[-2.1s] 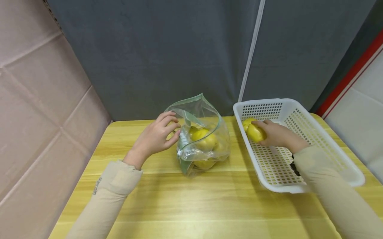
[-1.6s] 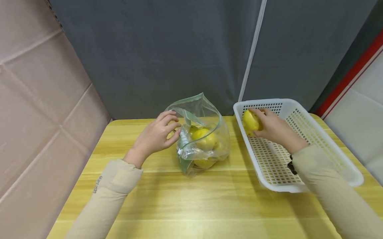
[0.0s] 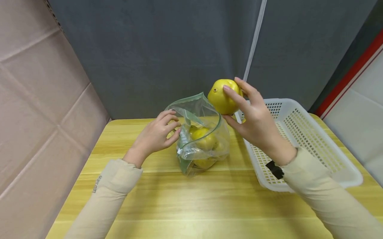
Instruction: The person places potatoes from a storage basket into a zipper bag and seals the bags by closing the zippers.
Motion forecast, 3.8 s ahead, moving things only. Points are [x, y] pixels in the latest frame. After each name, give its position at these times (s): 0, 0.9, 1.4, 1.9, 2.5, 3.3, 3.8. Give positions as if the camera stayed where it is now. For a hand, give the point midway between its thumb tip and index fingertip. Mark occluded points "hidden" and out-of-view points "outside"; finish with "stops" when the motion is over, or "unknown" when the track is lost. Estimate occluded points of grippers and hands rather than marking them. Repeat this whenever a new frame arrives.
oval yellow potato: [224, 96] [203, 112] [203, 113] [205, 117] [200, 126] [197, 127] [197, 127]
right hand: [226, 103] [203, 120] [204, 119] [205, 123] [206, 121] [215, 137] unknown

